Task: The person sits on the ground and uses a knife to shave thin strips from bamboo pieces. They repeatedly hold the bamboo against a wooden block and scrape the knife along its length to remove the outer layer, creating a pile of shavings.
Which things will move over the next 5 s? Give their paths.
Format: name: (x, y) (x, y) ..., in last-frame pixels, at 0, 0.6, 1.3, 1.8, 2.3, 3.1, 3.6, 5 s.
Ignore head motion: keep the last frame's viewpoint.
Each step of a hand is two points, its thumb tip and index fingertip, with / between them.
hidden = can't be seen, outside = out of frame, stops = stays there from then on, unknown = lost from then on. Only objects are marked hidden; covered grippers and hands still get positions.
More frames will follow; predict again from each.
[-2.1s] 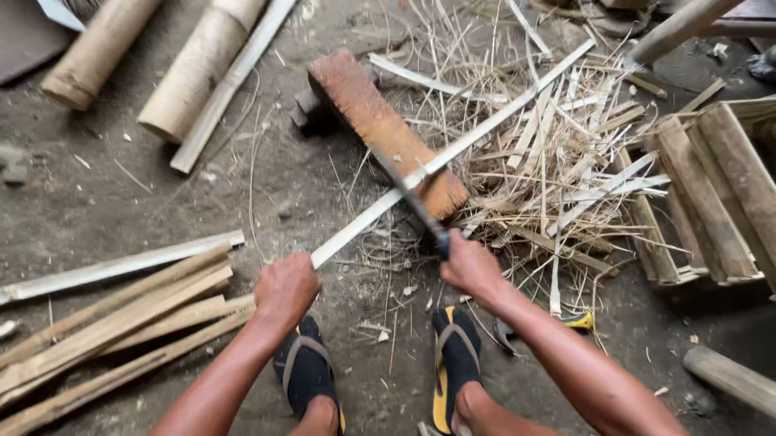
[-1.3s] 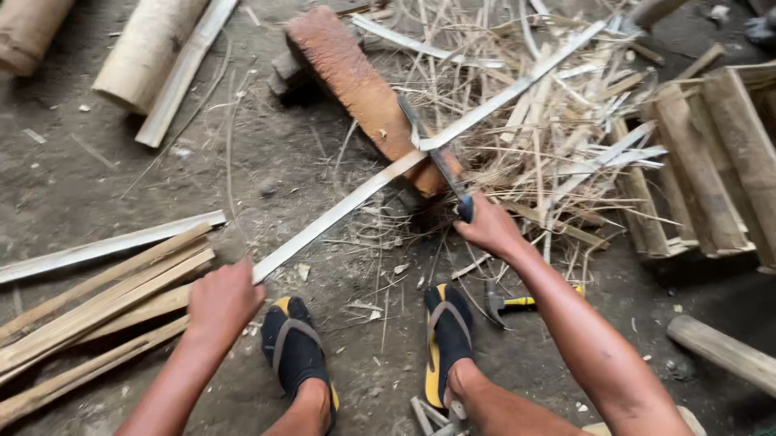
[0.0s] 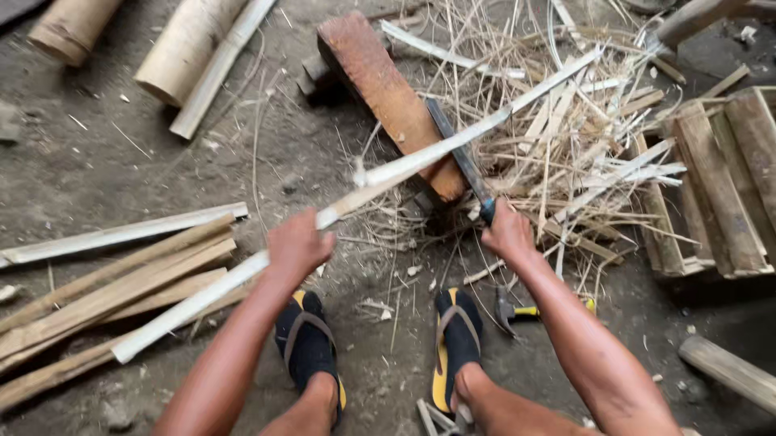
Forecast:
large knife with dark handle: (462, 160) (376, 224) (462, 171) (361, 242) (425, 171) (387, 229) (404, 205) (515, 175)
long pale bamboo strip: (361, 194) (306, 245) (275, 264) (293, 251) (228, 277) (313, 243) (293, 263) (260, 263)
long bent bamboo peeling: hidden hidden hidden hidden hidden (431, 280) (427, 215) (375, 322)
left hand: (324, 242)/(305, 236) (287, 264)/(282, 263) (247, 276)/(239, 274) (272, 277)/(266, 278) (234, 304)/(197, 305) (317, 261)/(306, 250) (284, 289)/(273, 283) (271, 280)/(254, 256)
right hand: (481, 233)/(492, 217) (446, 270)/(444, 252) (493, 225)/(498, 209) (438, 277)/(429, 247) (476, 235)/(481, 223) (442, 272)/(445, 254) (471, 253)/(469, 229) (518, 243)/(525, 236)

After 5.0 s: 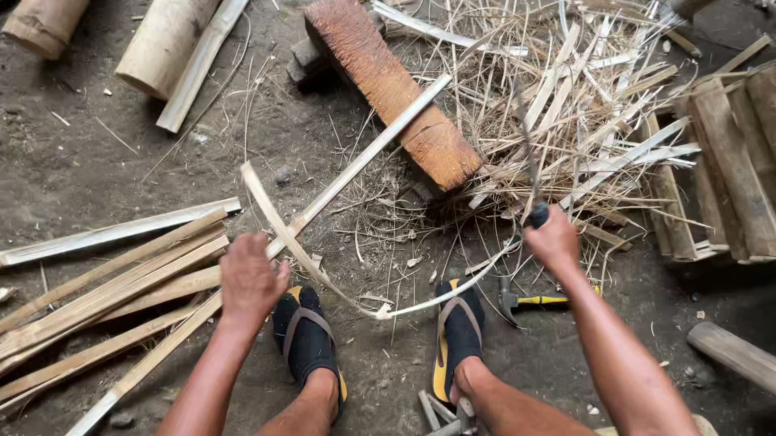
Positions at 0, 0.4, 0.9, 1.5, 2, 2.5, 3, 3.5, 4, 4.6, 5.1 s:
large knife with dark handle: (531, 163) (542, 168) (469, 191) (528, 213) (502, 212) (446, 177) (405, 199) (412, 190) (382, 217) (459, 149) (453, 142)
long pale bamboo strip: (269, 252) (269, 248) (274, 249) (274, 249) (367, 192) (395, 164) (422, 160) (408, 163) (437, 135) (377, 184) (368, 185)
long bent bamboo peeling: (383, 314) (416, 207) (437, 186) (523, 104) stops
left hand: (279, 270)/(262, 245) (312, 205)/(312, 212) (419, 202)/(405, 201) (340, 204)/(345, 179) (389, 193)/(366, 144) (337, 218)/(344, 195) (350, 235)/(341, 247) (344, 256)/(341, 257) (324, 240)/(321, 244) (251, 295)/(242, 296) (232, 299)/(226, 306)
right hand: (532, 235)/(541, 227) (509, 220)/(534, 206) (472, 256)/(483, 250) (502, 239)/(505, 241) (484, 245)/(491, 246) (471, 244)/(486, 229) (446, 246)/(466, 237) (444, 246)/(464, 232) (436, 252)/(452, 230) (476, 200)/(494, 189) (485, 193)/(500, 189)

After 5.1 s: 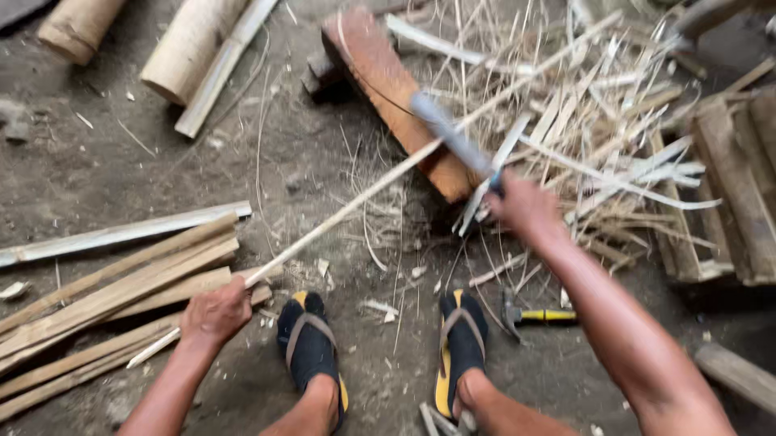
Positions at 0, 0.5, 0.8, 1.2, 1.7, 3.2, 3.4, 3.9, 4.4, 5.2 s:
large knife with dark handle: (463, 148) (465, 152) (409, 187) (421, 175) (448, 159) (388, 205) (464, 143) (502, 118) (407, 194) (484, 136)
long pale bamboo strip: (378, 187) (415, 158) (426, 145) (410, 152) (390, 180) (437, 135) (422, 150) (405, 154) (437, 146) (404, 168)
left hand: (241, 291)/(235, 297) (298, 259)/(290, 264) (324, 242)/(322, 252) (298, 256)/(293, 259) (251, 286)/(243, 290) (320, 245)/(318, 251) (310, 246)/(296, 252) (259, 278)/(244, 286) (324, 232)/(316, 242) (280, 275)/(274, 277)
right hand: (492, 198)/(508, 196) (486, 215)/(502, 208) (441, 247)/(460, 233) (450, 233)/(473, 225) (475, 213)/(491, 206) (430, 246)/(458, 236) (470, 201)/(495, 200) (514, 178)/(540, 184) (429, 251)/(455, 246) (490, 192)/(516, 197)

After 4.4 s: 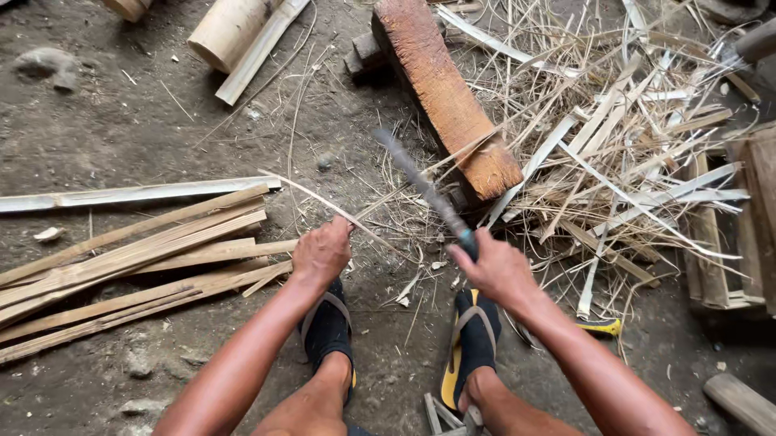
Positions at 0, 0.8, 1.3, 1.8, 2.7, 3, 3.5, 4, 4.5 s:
large knife with dark handle: (430, 194) (515, 143) (515, 134) (434, 190) (400, 204) (510, 139) (498, 146) (434, 191) (466, 168)
long pale bamboo strip: (467, 148) (429, 167) (427, 167) (406, 186) (376, 195) (362, 202) (350, 207) (347, 227) (338, 245)
left hand: (343, 224)/(334, 233) (295, 262)/(289, 264) (298, 252)/(289, 260) (387, 195)/(379, 206) (328, 229)/(317, 232) (303, 247)/(293, 250) (307, 241)/(292, 253) (392, 204)/(385, 212) (367, 230)/(358, 238)
right hand: (448, 253)/(474, 251) (515, 199)/(541, 208) (526, 189)/(553, 194) (477, 235)/(502, 231) (450, 254)/(472, 244) (519, 197)/(544, 200) (515, 198)/(540, 204) (474, 238)/(498, 233) (472, 235)/(497, 235)

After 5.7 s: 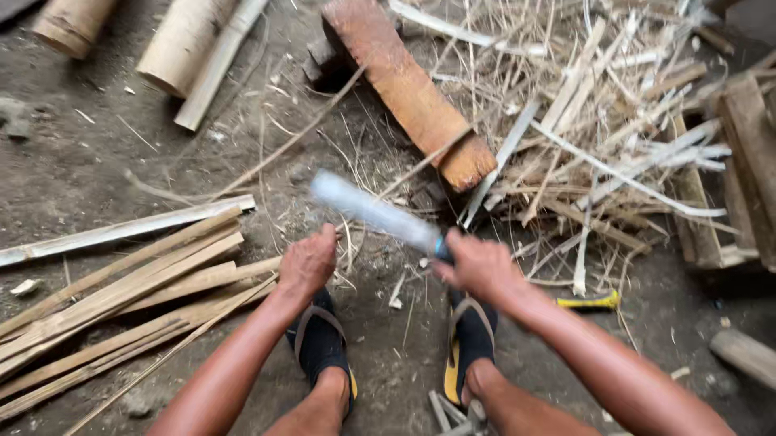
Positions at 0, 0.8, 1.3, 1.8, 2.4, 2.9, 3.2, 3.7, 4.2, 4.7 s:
large knife with dark handle: (388, 218) (405, 215) (442, 198) (456, 168) (470, 149) (558, 126) (409, 210) (437, 168) (430, 178) (577, 165)
long pale bamboo strip: (297, 259) (275, 262) (251, 261) (285, 253) (273, 261) (251, 291) (321, 250) (299, 255) (284, 271) (299, 240)
left hand: (323, 236)/(322, 246) (285, 265)/(268, 271) (260, 257)/(246, 265) (324, 228)/(315, 240) (305, 244)/(294, 250) (244, 298)/(242, 295) (335, 243)/(327, 254) (311, 257)/(303, 267) (296, 270)/(291, 276) (329, 222)/(318, 231)
right hand: (435, 259)/(456, 238) (455, 255)/(480, 242) (486, 230)/(510, 219) (468, 233)/(493, 236) (492, 207)/(517, 209) (561, 176)/(580, 195) (447, 256)/(473, 246) (475, 224)/(496, 220) (470, 232)/(492, 222) (584, 204)/(585, 235)

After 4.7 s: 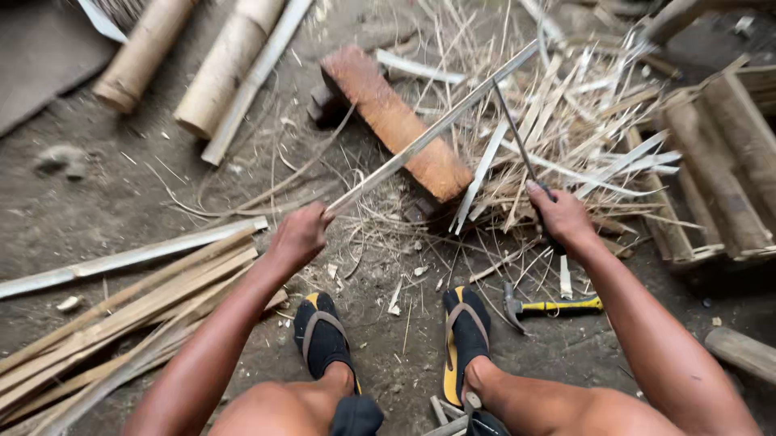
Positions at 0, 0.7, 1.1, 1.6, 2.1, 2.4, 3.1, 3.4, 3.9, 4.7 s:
large knife with dark handle: (524, 155) (461, 273) (430, 260) (405, 261) (395, 253) (393, 255) (363, 224) (365, 229) (360, 210) (383, 196)
long pale bamboo strip: (303, 231) (330, 33) (257, 27) (248, 43) (214, 25) (201, 40) (154, 156) (168, 153) (100, 167) (112, 65)
left hand: (327, 216)/(319, 224) (352, 16)/(367, 22) outside/(286, 15) (309, 83)/(277, 49) outside/(257, 37) (226, 11)/outside (203, 122)/(242, 160) (208, 106)/(250, 148) (147, 105)/(199, 154) (112, 22)/(190, 107)
right hand: (534, 186)/(541, 213) (465, 308)/(468, 308) (422, 311)/(429, 303) (405, 329)/(414, 311) (398, 333)/(408, 314) (398, 330)/(413, 306) (370, 300)/(385, 281) (373, 295)/(388, 275) (370, 286)/(383, 271) (392, 266)/(410, 250)

